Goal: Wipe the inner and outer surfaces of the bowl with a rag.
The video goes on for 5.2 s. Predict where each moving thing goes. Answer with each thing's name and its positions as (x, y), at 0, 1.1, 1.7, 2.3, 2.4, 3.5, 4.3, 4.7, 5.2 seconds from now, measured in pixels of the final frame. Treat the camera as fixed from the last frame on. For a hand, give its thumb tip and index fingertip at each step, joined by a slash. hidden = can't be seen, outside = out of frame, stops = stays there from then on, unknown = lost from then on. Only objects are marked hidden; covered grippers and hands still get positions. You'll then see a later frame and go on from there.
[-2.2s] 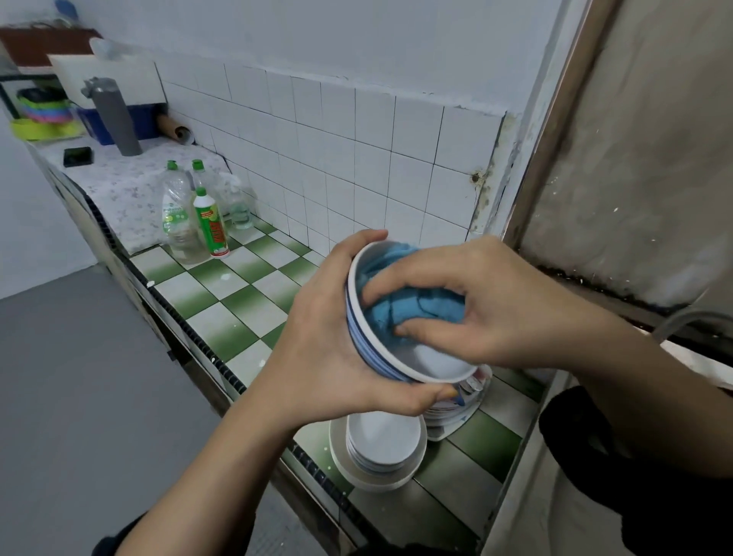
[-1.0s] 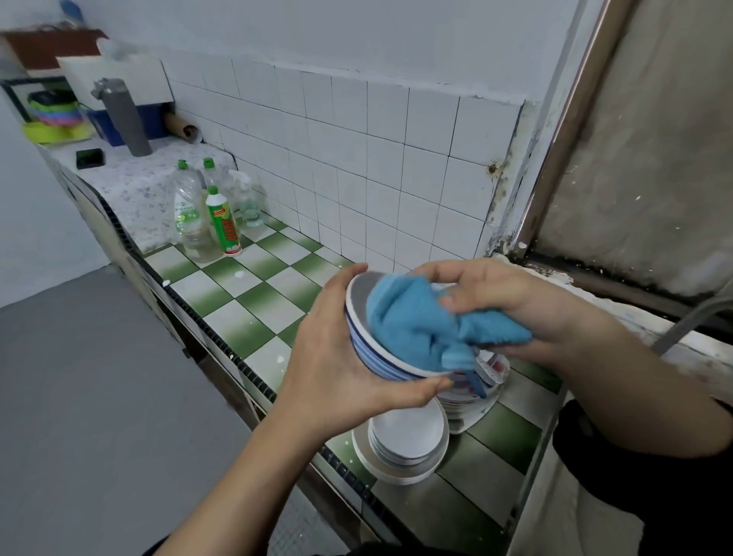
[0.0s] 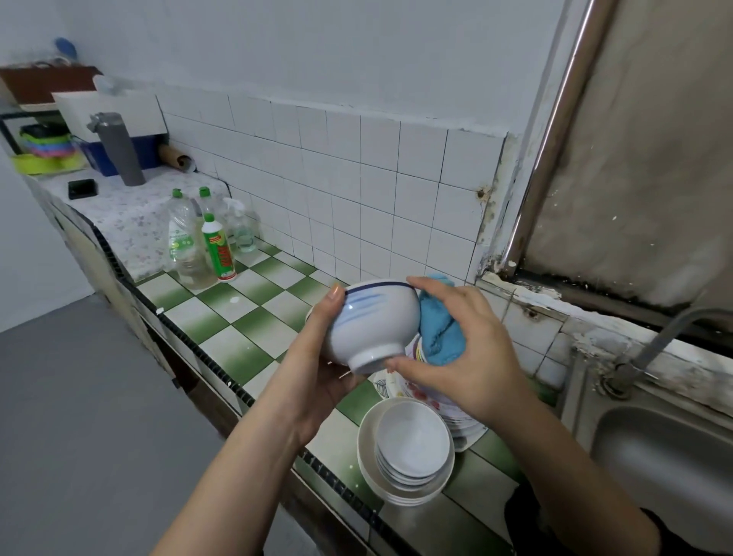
white bowl with blue stripes: (372, 323) (504, 395) hidden hidden hidden outside outside outside outside
blue rag: (440, 324) (586, 461) hidden hidden hidden outside outside outside outside
left hand: (349, 292)/(367, 303) (537, 472)/(519, 344) unknown
right hand: (386, 370)/(406, 280) (492, 490)/(557, 367) unknown

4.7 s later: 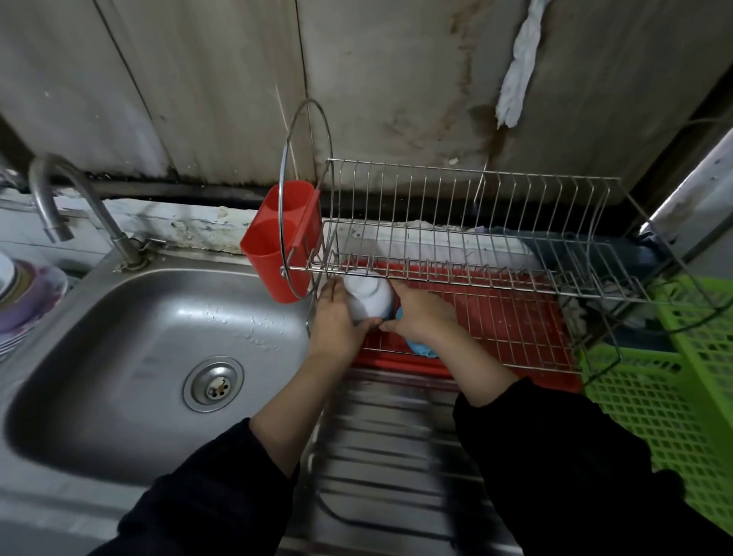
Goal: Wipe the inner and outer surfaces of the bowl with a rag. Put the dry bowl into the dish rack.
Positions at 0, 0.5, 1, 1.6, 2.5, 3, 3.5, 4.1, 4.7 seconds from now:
blue rag: (417, 342) (406, 331) (222, 396) outside outside outside outside outside outside
left hand: (377, 319)/(334, 276) (349, 339)/(343, 312) (110, 408)/(114, 385) outside outside outside outside outside outside
right hand: (378, 320)/(388, 279) (380, 333)/(386, 309) (183, 401)/(193, 380) outside outside outside outside outside outside

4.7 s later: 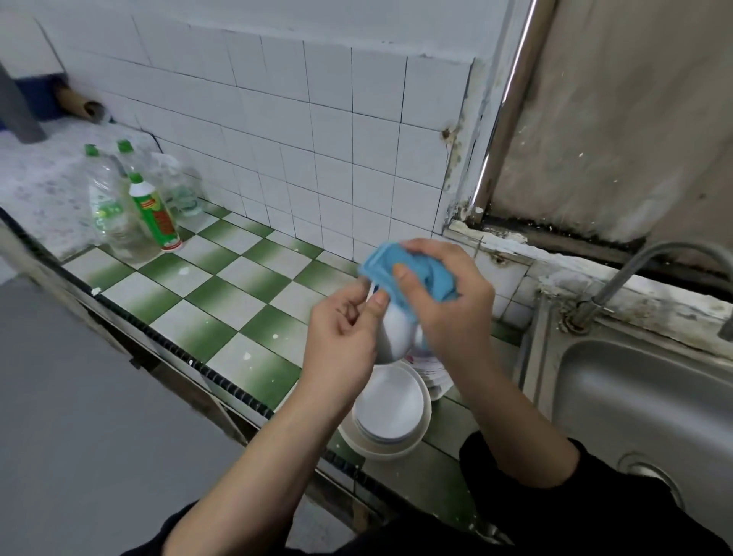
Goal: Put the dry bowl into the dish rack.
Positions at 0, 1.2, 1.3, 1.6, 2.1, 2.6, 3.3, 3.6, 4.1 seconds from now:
white bowl with blue stripes: (396, 321) (383, 288) (370, 282) (397, 229) (412, 289) (396, 274) (412, 286) (399, 280) (374, 301)
blue rag: (410, 275) (396, 230) (394, 253) (434, 280) (458, 231) (453, 277) (479, 247) (467, 227) (381, 265)
left hand: (384, 291)/(401, 287) (359, 259)/(356, 223) (354, 238)/(354, 215) (349, 208)/(370, 195) (397, 256)/(405, 216) (381, 236)/(366, 203) (365, 249)/(386, 212) (385, 246)/(359, 201) (415, 351)/(366, 252)
right hand: (395, 264)/(402, 245) (396, 215)/(382, 205) (385, 240)/(378, 221) (441, 268)/(450, 239) (446, 207)/(439, 192) (455, 260)/(455, 241) (478, 219)/(458, 218) (482, 206)/(478, 205) (358, 270)/(353, 240)

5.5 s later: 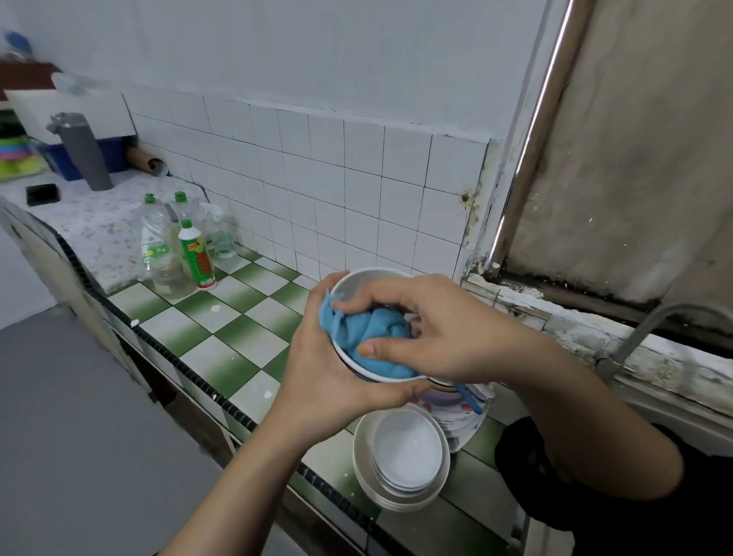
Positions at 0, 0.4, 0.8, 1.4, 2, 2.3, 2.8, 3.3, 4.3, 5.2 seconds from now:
white bowl with blue stripes: (378, 326) (396, 349) (381, 346) (401, 343) (386, 333) (363, 324) (365, 338) (371, 334) (368, 345) (337, 312)
blue rag: (369, 337) (397, 364) (397, 376) (392, 332) (401, 352) (371, 330) (369, 343) (361, 329) (381, 341) (343, 321)
left hand: (420, 386)/(367, 288) (437, 412)/(390, 280) (416, 419)/(376, 294) (429, 414)/(389, 281) (422, 400)/(378, 266) (403, 388)/(364, 267) (411, 396)/(359, 287) (423, 389)/(372, 274) (376, 382)/(370, 304) (378, 368)/(333, 247)
right hand: (359, 344)/(333, 312) (370, 366)/(359, 349) (406, 361)/(375, 381) (418, 334)/(375, 333) (376, 353)/(342, 331) (352, 332)/(325, 307) (345, 345)/(329, 320) (343, 317)/(342, 295) (357, 335)/(330, 342) (323, 316)/(312, 297)

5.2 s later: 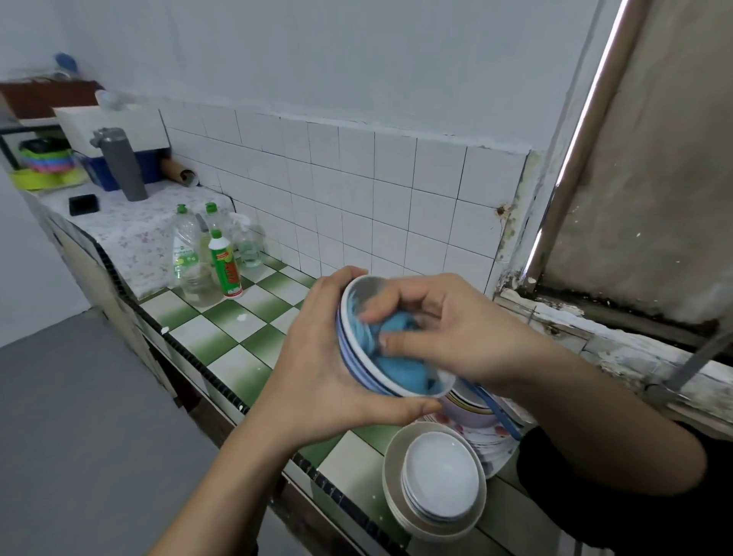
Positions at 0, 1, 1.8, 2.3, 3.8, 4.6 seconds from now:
white bowl with blue stripes: (391, 340) (424, 366) (428, 379) (428, 377) (397, 366) (385, 367)
blue rag: (395, 350) (411, 361) (469, 391) (418, 371) (420, 375) (398, 367)
left hand: (436, 405)/(385, 271) (470, 421)/(402, 297) (470, 458)/(405, 305) (490, 449)/(423, 303) (431, 427)/(373, 323) (423, 427)/(367, 319)
right hand: (371, 342)/(364, 325) (383, 328)/(385, 322) (425, 381)/(403, 387) (394, 349)/(386, 340) (401, 378)/(391, 378) (378, 378)/(360, 377)

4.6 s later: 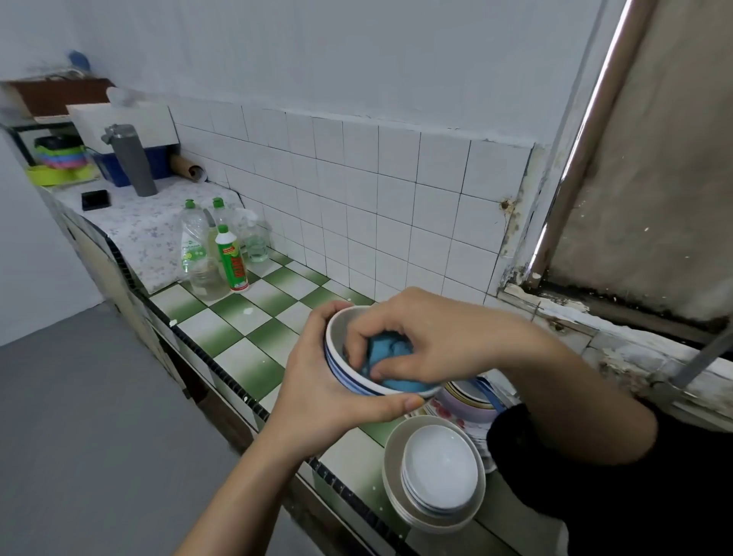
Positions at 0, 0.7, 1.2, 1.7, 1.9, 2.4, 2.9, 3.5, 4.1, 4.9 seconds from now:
white bowl with blue stripes: (378, 357) (343, 320) (350, 344) (460, 377) (588, 444) hidden hidden hidden outside outside
blue rag: (392, 357) (443, 374) (396, 395) (494, 505) outside hidden hidden hidden hidden outside
left hand: (413, 415)/(362, 310) (358, 364)/(318, 287) (336, 345)/(363, 330) (445, 457)/(443, 304) (539, 515)/(577, 366) unknown
right hand: (371, 367)/(354, 366) (450, 312)/(417, 301) (373, 367)/(395, 276) (449, 419)/(521, 321) outside/(691, 388) unknown

